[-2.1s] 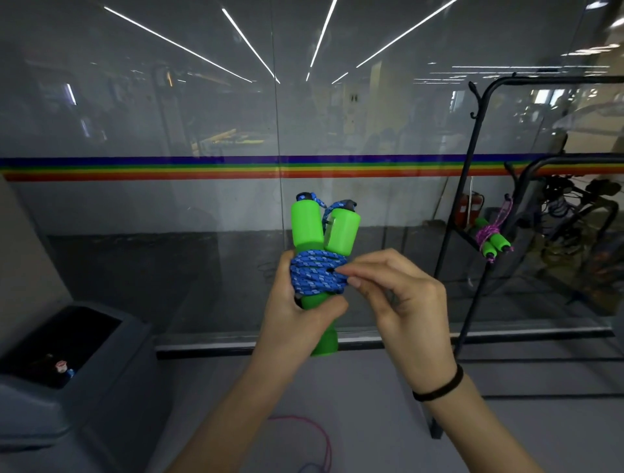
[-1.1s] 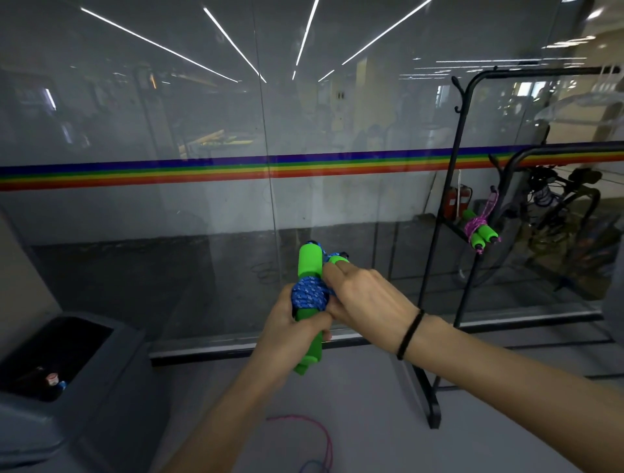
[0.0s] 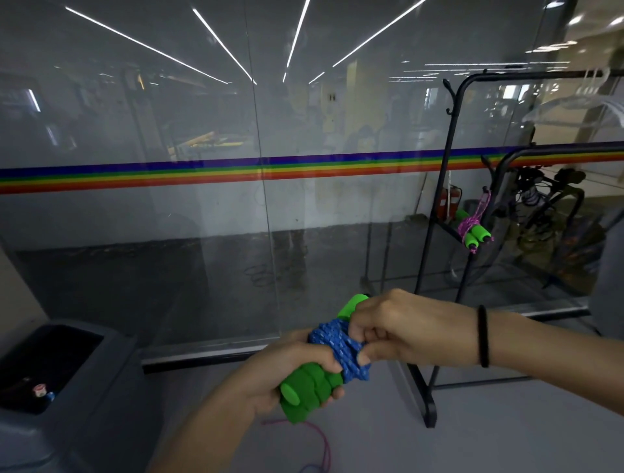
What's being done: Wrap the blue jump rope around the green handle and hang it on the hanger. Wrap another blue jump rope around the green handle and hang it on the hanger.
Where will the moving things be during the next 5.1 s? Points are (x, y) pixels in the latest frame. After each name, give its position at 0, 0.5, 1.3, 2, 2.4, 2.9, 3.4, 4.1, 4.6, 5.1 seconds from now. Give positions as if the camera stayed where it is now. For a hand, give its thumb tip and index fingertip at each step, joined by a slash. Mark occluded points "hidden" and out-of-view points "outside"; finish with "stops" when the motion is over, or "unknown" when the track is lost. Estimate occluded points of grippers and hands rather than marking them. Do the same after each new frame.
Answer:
blue jump rope with green handles: (338, 349) (302, 322) (301, 366) (371, 336) (431, 271) (469, 202) (465, 191) (475, 203) stops
left hand: (342, 379)/(358, 362) (294, 356)/(322, 337) (313, 332)/(320, 333) (379, 307)/(384, 314) (432, 239)/(437, 234) (472, 174)/(469, 169) (477, 167)/(481, 161) (459, 201)/(467, 197) (325, 357)/(335, 352) outside
right hand: (353, 355)/(357, 344) (358, 307)/(375, 314) (303, 318)/(320, 341) (379, 285)/(382, 292) (440, 231)/(439, 231) (478, 168)/(478, 162) (491, 150)/(490, 150) (490, 200)/(487, 200) (363, 343)/(361, 346) outside

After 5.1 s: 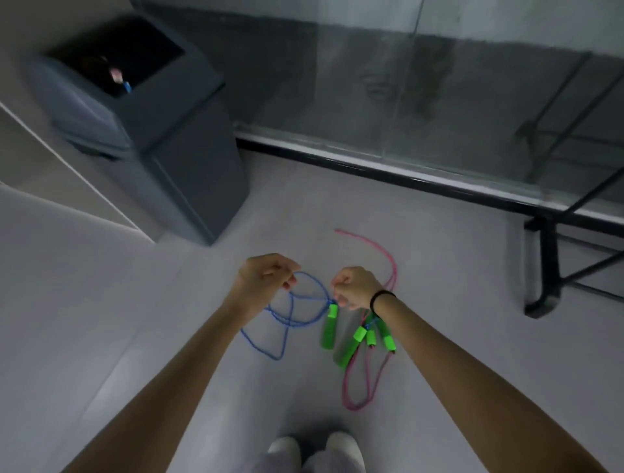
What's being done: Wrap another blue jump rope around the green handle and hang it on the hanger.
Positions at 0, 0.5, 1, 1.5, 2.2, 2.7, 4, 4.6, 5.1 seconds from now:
blue jump rope with green handles: (330, 326) (330, 326) (335, 323) (319, 312) hidden hidden hidden hidden hidden
left hand: (287, 271)/(298, 270) (300, 318)/(306, 319) (289, 323)/(296, 324) (291, 303)/(295, 299) unknown
right hand: (336, 289)/(333, 292) (354, 341)/(362, 338) (337, 330)/(350, 328) (306, 314)/(310, 312) unknown

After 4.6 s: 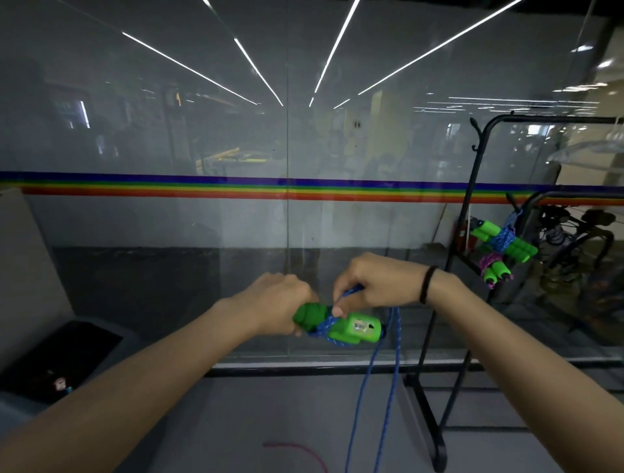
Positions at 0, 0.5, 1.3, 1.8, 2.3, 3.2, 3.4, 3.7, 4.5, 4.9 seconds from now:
blue jump rope with green handles: (331, 325) (323, 251) (338, 311) (313, 256) (347, 322) (326, 338) (332, 395) (318, 305) (346, 386) (342, 367)
left hand: (305, 328)/(314, 313) (324, 282)/(325, 270) (325, 335)/(331, 315) (319, 280)/(313, 263) (328, 345)/(330, 314) (310, 368)/(311, 326) (307, 414)/(322, 379) (328, 349)/(320, 322) (326, 416)/(335, 374) (338, 410)/(346, 371)
right hand: (329, 311)/(334, 312) (338, 275)/(339, 296) (348, 278)/(347, 277) (336, 278)/(339, 299) (348, 313)/(350, 305) (334, 346)/(332, 339) (333, 320)/(334, 314) (349, 315)/(352, 333) (343, 330)/(344, 334) (346, 338)/(342, 337)

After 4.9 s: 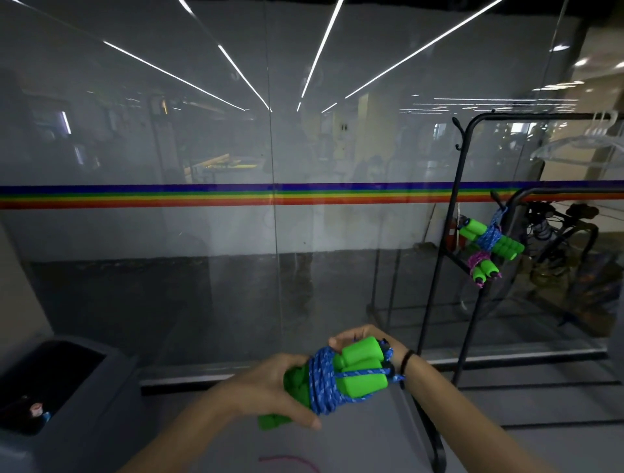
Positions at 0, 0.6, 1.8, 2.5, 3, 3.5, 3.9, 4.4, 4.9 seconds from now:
blue jump rope with green handles: (325, 381) (302, 312) (317, 303) (307, 311) (298, 321) (297, 340) (298, 326) (292, 337) (330, 354)
left hand: (319, 431)/(329, 385) (317, 324)/(328, 327) (337, 326)/(348, 319) (326, 331)/(328, 323) (312, 338)/(320, 339) (311, 356)/(315, 353) (319, 348)/(316, 345) (294, 354)/(309, 355) (320, 339)/(312, 323)
right hand: (330, 349)/(325, 349) (336, 320)/(345, 324) (336, 301)/(337, 301) (323, 315)/(327, 305) (319, 317)/(326, 311) (308, 341)/(313, 328) (324, 302)/(332, 301) (365, 297)/(366, 300) (335, 293)/(336, 292)

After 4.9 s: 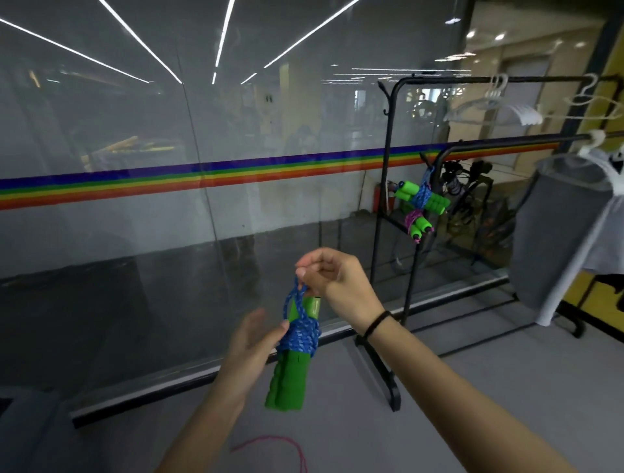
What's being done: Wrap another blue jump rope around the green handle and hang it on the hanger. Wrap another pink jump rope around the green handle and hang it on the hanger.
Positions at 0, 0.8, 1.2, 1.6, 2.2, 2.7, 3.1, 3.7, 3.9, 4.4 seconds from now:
blue jump rope with green handles: (299, 335) (390, 251) (378, 205) (358, 158) (378, 138) (381, 144) stops
pink jump rope with green handles: (291, 442) (291, 442) (291, 442) (291, 442) (291, 442) (291, 442) (291, 442) (291, 442) (291, 442) outside
left hand: (286, 322)/(274, 308) (385, 223)/(389, 220) (376, 178)/(382, 178) (359, 131)/(361, 131) (382, 116)/(385, 115) (361, 139)/(367, 138) (319, 219)/(324, 214) (247, 388)/(253, 386) (256, 450)/(262, 446) outside
right hand: (296, 272)/(298, 271) (388, 220)/(389, 215) (384, 178)/(384, 174) (362, 129)/(361, 128) (390, 107)/(389, 108) (369, 122)/(367, 124) (330, 206)/(329, 210) (271, 373)/(274, 380) (289, 450)/(294, 457) outside

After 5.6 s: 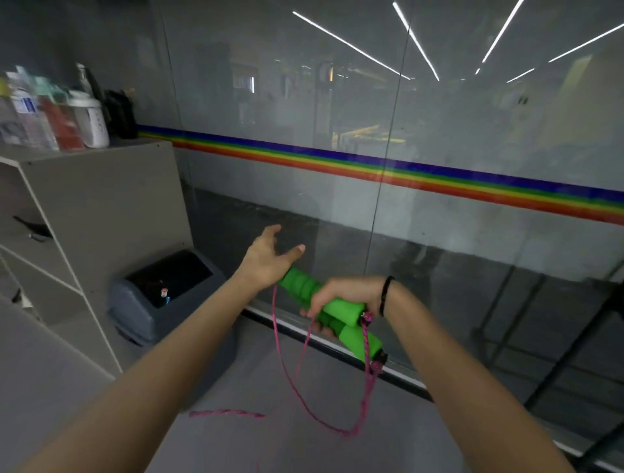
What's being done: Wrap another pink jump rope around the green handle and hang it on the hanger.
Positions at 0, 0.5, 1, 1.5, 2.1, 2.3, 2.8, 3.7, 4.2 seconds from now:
pink jump rope with green handles: (331, 312) (340, 280) (285, 240) (278, 216) (307, 221) (299, 241) (301, 216) (288, 252) (294, 199)
left hand: (304, 246)/(288, 231) (308, 284)/(329, 254) (286, 260)/(284, 248) (283, 241)/(292, 236) (316, 230)/(297, 238) (308, 257)/(302, 245) (310, 251)/(313, 248) (292, 262)/(292, 258) (300, 224)/(306, 220)
right hand: (308, 314)/(309, 319) (326, 296)/(323, 294) (303, 260)/(311, 258) (301, 216)/(308, 221) (324, 266)/(329, 267) (320, 277)/(320, 282) (323, 239)/(338, 238) (308, 247)/(310, 246) (322, 229)/(312, 242)

